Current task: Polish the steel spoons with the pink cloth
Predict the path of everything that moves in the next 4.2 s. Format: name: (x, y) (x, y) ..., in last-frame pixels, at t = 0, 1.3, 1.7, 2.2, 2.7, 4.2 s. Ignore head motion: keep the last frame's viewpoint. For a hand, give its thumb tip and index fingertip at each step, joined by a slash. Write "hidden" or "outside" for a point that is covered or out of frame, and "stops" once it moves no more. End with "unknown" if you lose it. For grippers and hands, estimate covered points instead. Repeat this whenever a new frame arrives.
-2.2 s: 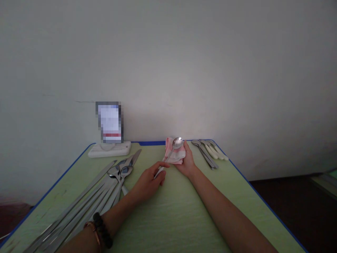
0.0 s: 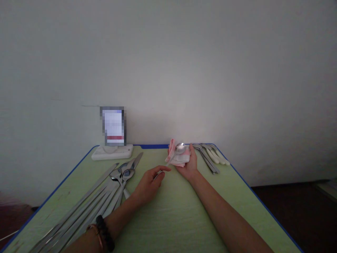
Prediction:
right hand: (189, 142)/(175, 141) (175, 148)/(175, 147) (173, 150)/(174, 148) (172, 149)/(173, 148) (191, 144)/(180, 143) (182, 145)/(175, 142)

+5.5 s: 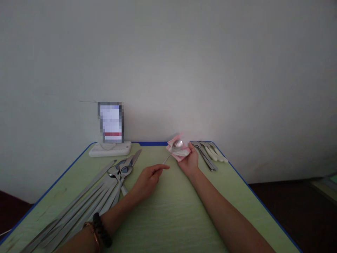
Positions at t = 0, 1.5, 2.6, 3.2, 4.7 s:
right hand: (187, 142)/(180, 139) (184, 142)/(175, 139) (182, 142)/(172, 141) (186, 141)/(179, 139) (181, 142)/(175, 143)

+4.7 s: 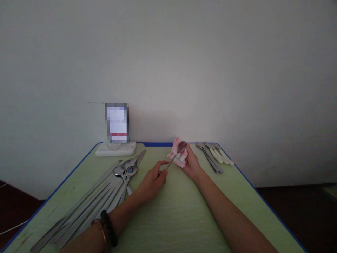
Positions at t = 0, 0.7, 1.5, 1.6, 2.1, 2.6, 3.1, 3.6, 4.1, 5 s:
right hand: (186, 143)/(180, 144) (184, 143)/(176, 143) (186, 143)/(184, 141) (186, 143)/(183, 141) (186, 142)/(185, 144) (189, 142)/(183, 141) (185, 142)/(175, 143) (179, 145)/(180, 144) (190, 142)/(179, 141) (177, 147)/(176, 145)

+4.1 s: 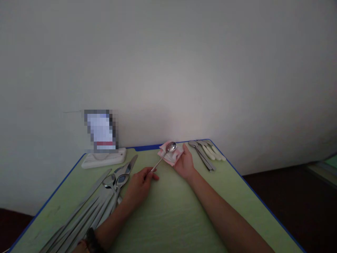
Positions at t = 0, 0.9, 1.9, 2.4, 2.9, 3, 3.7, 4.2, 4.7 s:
pink and white cloth: (171, 154) (165, 153) (164, 150) (168, 155) (170, 153) (172, 153) (171, 154) (172, 154) (169, 154)
right hand: (180, 143)/(169, 144) (167, 150)/(166, 148) (163, 147)/(163, 145) (167, 152)/(165, 148) (171, 144)/(166, 149) (172, 143)/(168, 149) (170, 144)/(168, 147) (180, 140)/(168, 145) (167, 146)/(164, 146)

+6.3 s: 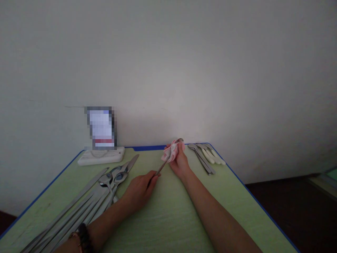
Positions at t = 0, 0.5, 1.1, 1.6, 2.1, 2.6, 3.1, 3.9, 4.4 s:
left hand: (157, 176)/(159, 179) (156, 177)/(158, 182) (160, 185)/(156, 193) (158, 178)/(152, 190) (159, 177)/(150, 191) (160, 178)/(152, 190) (157, 178)/(147, 195) (159, 180)/(151, 195) (160, 183)/(150, 197)
right hand: (179, 140)/(171, 143) (175, 141)/(168, 143) (179, 141)/(172, 143) (171, 143)/(164, 148) (174, 143)/(171, 145) (170, 142)/(166, 145) (175, 140)/(169, 146) (172, 142)/(167, 145) (177, 140)/(171, 146)

